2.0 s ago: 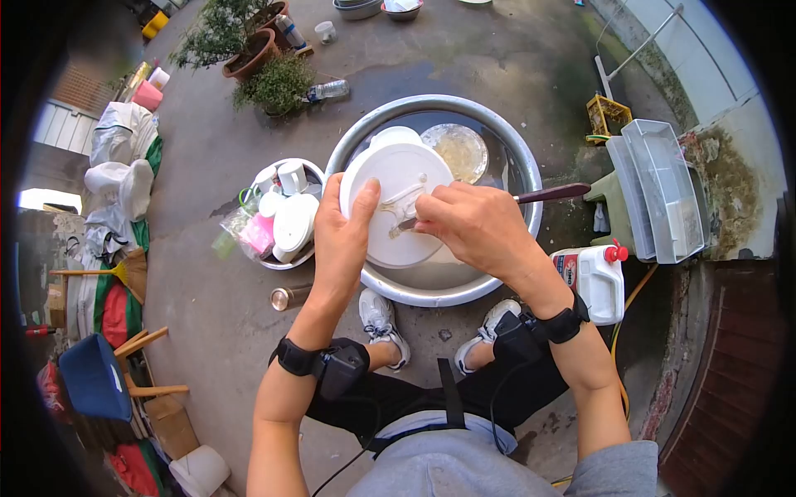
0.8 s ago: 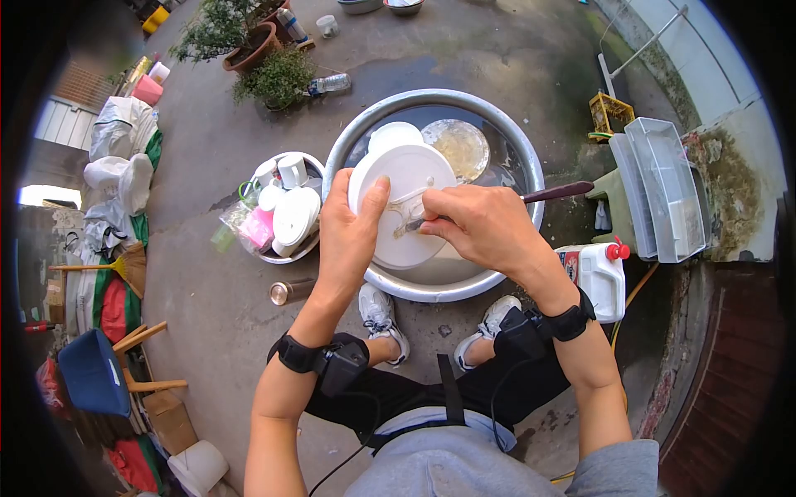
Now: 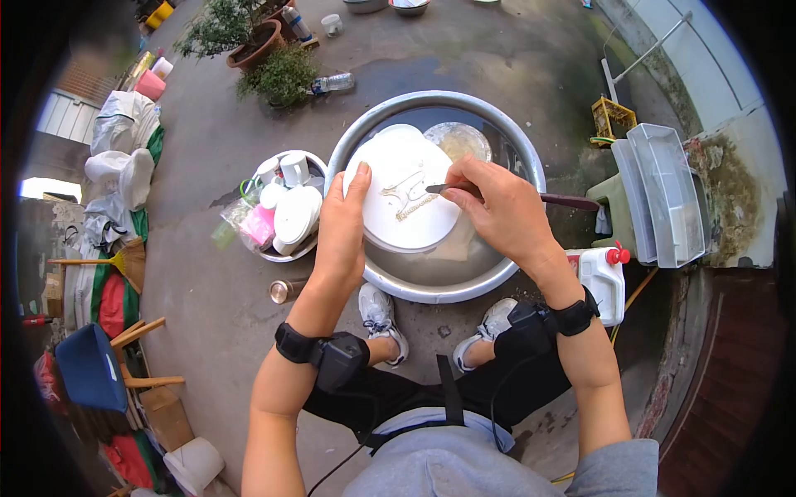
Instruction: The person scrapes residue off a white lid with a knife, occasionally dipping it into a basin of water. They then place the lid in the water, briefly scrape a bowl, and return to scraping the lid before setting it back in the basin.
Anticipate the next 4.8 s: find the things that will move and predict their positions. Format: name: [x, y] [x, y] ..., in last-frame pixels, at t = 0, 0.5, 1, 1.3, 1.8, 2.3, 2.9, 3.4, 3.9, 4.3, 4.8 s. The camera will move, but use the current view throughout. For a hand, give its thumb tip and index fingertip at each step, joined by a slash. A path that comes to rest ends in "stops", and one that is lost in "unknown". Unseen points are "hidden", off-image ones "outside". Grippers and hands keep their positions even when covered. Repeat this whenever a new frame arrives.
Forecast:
round white plastic lid: [405, 193] [404, 178] [416, 176] [411, 174] [412, 179] [408, 173] [404, 168] stops
knife with dark red-brown handle: [542, 198] [553, 209] [562, 212] [555, 214] [552, 218] [550, 215] [551, 209] [552, 201] [551, 206] [539, 215] [531, 220]
left hand: [369, 167]/[376, 166] [390, 190]/[381, 171] [395, 185]/[390, 168] [396, 186]/[390, 167] [395, 189]/[387, 168] [393, 188]/[384, 165] [378, 172]/[374, 156] [381, 179]/[375, 162] stops
right hand: [449, 193]/[459, 183] [462, 180]/[470, 173] [468, 170]/[478, 162] [461, 179]/[469, 171] [460, 184]/[462, 175] [460, 183]/[463, 177] [454, 183]/[465, 179] [450, 192]/[455, 187] [446, 196]/[456, 193] [442, 188]/[450, 185] [436, 194]/[443, 191]

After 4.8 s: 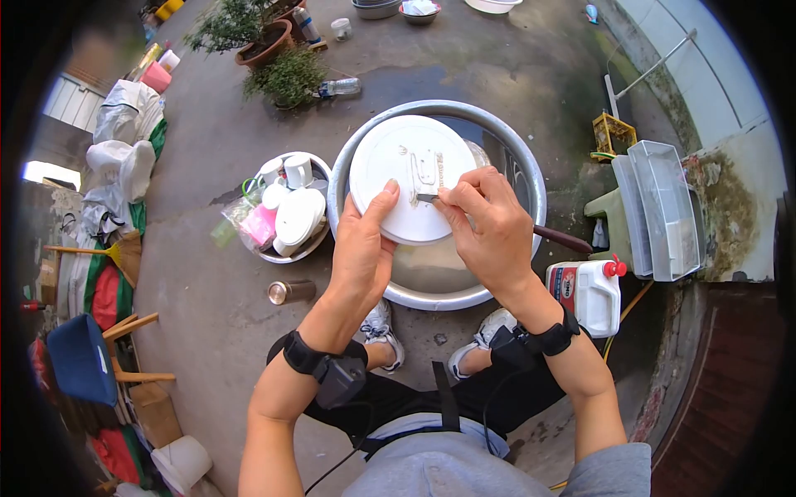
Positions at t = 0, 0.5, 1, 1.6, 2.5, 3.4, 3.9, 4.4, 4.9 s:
round white plastic lid: [413, 179] [413, 180] [422, 206] [422, 197] [417, 153] [449, 163] [441, 173] [440, 182] [440, 191]
knife with dark red-brown handle: [537, 230] [535, 229] [551, 211] [547, 227] [537, 186] [580, 211] [572, 197] [569, 202] [560, 202]
left hand: [394, 183]/[385, 165] [393, 184]/[388, 171] [411, 191]/[405, 180] [416, 196]/[405, 176] [405, 146]/[395, 134] [428, 146]/[426, 133] [424, 151]/[426, 140] [424, 157]/[425, 149] [425, 164]/[427, 159]
right hand: [447, 201]/[455, 199] [444, 204]/[452, 202] [459, 197]/[468, 194] [455, 197]/[465, 195] [446, 167]/[454, 162] [489, 180]/[492, 174] [481, 188]/[485, 184] [479, 196]/[483, 190] [470, 208]/[471, 202]

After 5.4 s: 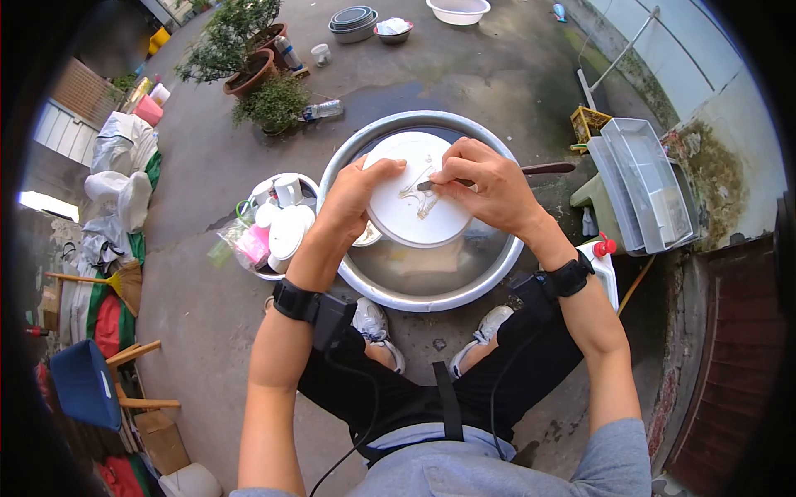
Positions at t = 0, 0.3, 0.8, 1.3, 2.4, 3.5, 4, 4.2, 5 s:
round white plastic lid: [417, 188] [409, 164] [416, 164] [412, 156] [414, 162] [414, 169] [411, 166] [412, 167] [418, 202]
left hand: [400, 162]/[401, 159] [392, 142]/[393, 139] [399, 161]/[396, 144] [397, 154]/[386, 136] [396, 155]/[393, 144] [399, 160]/[397, 145] [397, 157]/[393, 144] [396, 158]/[394, 145] [408, 179]/[408, 171]
right hand: [441, 185]/[445, 179] [443, 171]/[447, 165] [449, 163]/[455, 162] [448, 171]/[448, 170] [440, 171]/[446, 168] [437, 184]/[445, 179] [435, 183]/[443, 177] [439, 176]/[446, 171] [449, 169]/[450, 165]

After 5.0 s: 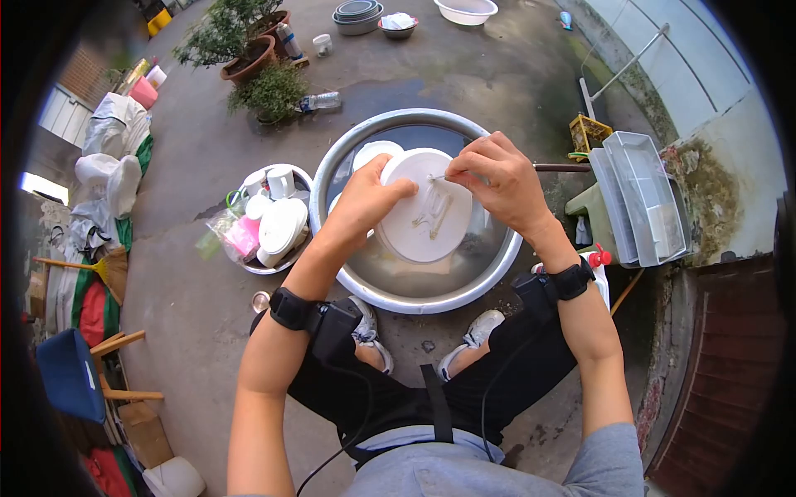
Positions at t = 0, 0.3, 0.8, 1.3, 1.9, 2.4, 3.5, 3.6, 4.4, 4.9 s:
round white plastic lid: [423, 205] [419, 213] [416, 226] [411, 170] [416, 142] [414, 146] [408, 142] [409, 142] [415, 151] [410, 145]
knife with dark red-brown handle: [539, 166] [536, 166] [517, 170] [534, 182] [551, 192] [545, 204] [548, 206] [548, 205] [550, 191] [543, 208]
left hand: [415, 181]/[414, 172] [417, 184]/[417, 178] [418, 199]/[412, 186] [397, 153]/[383, 148] [399, 147]/[395, 135] [409, 162]/[399, 142] [402, 163]/[389, 141] [405, 164]/[392, 143] [405, 172]/[399, 150] [397, 160]/[393, 144]
right hand: [458, 174]/[459, 170] [452, 188]/[453, 183] [437, 211]/[441, 204] [447, 177]/[452, 169] [466, 156]/[473, 154] [460, 159]/[471, 159] [465, 157]/[475, 158] [465, 157]/[474, 159] [459, 169]/[470, 165] [455, 168]/[465, 163]

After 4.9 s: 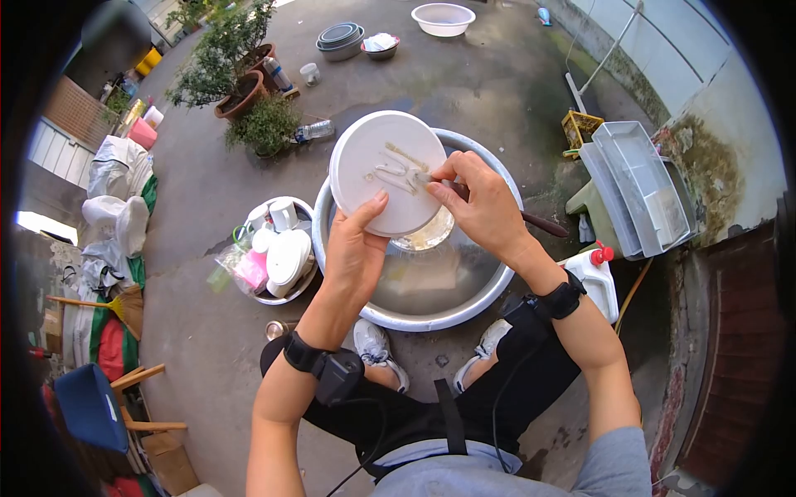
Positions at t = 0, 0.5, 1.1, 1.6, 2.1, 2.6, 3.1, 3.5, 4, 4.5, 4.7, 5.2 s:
round white plastic lid: [388, 173] [390, 188] [393, 186] [397, 188] [398, 189] [400, 190] [396, 187] [398, 188] [392, 189] [386, 195] [382, 190] [376, 184]
knife with dark red-brown handle: [526, 216] [530, 215] [533, 205] [532, 214] [531, 215] [533, 214] [533, 201] [536, 202] [531, 195] [529, 196] [527, 198] [521, 202]
left hand: [376, 190]/[373, 172] [359, 182]/[371, 177] [392, 203]/[394, 187] [408, 213]/[400, 190] [408, 214]/[401, 191] [408, 213]/[403, 194] [391, 194]/[392, 178] [377, 185]/[379, 180] [370, 185]/[363, 173] [366, 182]/[357, 168] [360, 182]/[352, 168] [352, 176]/[344, 165]
right hand: [434, 189]/[443, 182] [440, 187]/[451, 179] [439, 187]/[450, 184] [440, 186]/[449, 185] [441, 186]/[449, 186] [444, 183]/[453, 182] [447, 175]/[449, 169] [450, 177]/[447, 172] [440, 187]/[440, 182] [436, 195]/[437, 193] [434, 201]/[434, 199] [430, 195]/[431, 189]

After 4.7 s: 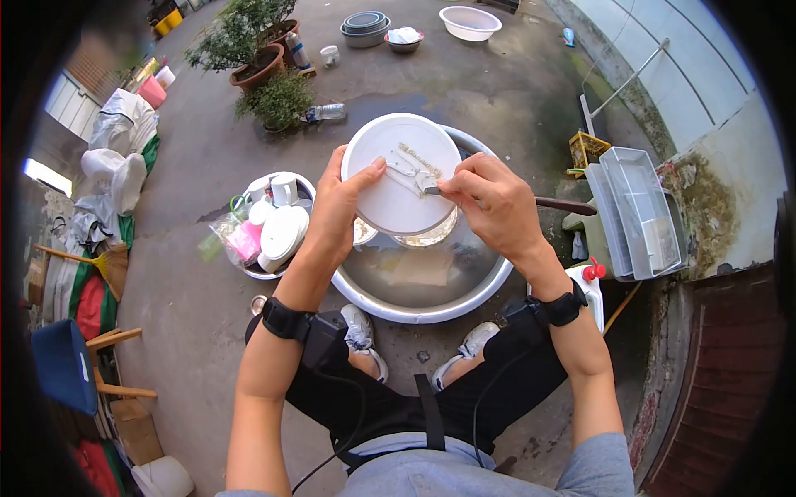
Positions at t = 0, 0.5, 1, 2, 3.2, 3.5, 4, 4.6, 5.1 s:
round white plastic lid: [402, 173] [395, 166] [378, 145] [395, 190] [397, 201] [399, 200] [398, 172] [401, 174] [393, 172]
knife with dark red-brown handle: [540, 201] [534, 205] [506, 198] [515, 181] [507, 181] [510, 181] [513, 207] stops
left hand: [383, 161]/[374, 147] [374, 155]/[366, 144] [350, 135]/[353, 131] [389, 155]/[389, 142] [398, 165]/[397, 154] [396, 164]/[395, 155] [380, 147]/[374, 149] [387, 152]/[378, 152] [375, 153]/[366, 155]
right hand: [451, 191]/[451, 189] [447, 185]/[450, 180] [422, 168]/[420, 157] [426, 191]/[420, 188] [420, 202]/[419, 206] [423, 198]/[423, 196] [430, 177]/[436, 176] [432, 179]/[435, 180] [429, 184]/[434, 184]

